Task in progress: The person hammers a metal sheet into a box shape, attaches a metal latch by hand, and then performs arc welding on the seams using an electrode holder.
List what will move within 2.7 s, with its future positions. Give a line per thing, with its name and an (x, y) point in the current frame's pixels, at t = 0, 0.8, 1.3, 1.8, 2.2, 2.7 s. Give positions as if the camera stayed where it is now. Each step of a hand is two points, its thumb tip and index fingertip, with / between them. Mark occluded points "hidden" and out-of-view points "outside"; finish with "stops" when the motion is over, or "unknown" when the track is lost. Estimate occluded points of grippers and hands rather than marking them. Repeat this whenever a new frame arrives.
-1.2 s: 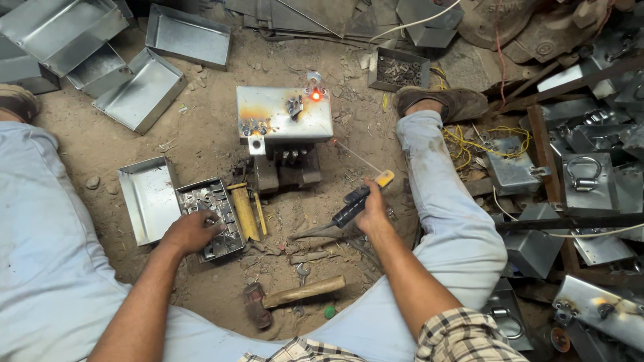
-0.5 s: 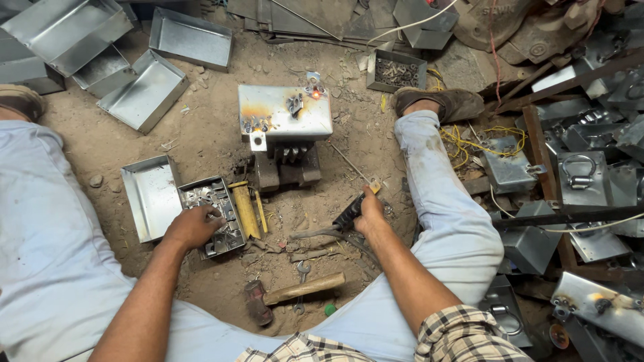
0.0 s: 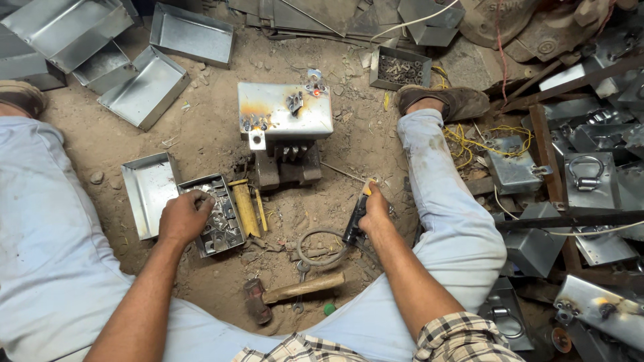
black and yellow electrode holder: (359, 209) (359, 210) (373, 208) (371, 212) (364, 220) (364, 220)
small metal latch piece: (200, 202) (204, 201) (201, 201) (203, 198) (203, 195) (184, 187)
left hand: (213, 201)/(209, 201) (216, 202)/(213, 202) (216, 201)/(212, 199) (216, 197)/(213, 197) (216, 194)/(212, 192) (198, 185)/(194, 183)
right hand: (371, 181)/(362, 190) (361, 205)/(360, 205) (377, 203)/(389, 195) (372, 190)/(406, 195) (361, 165)/(375, 154) (349, 95)/(324, 109)

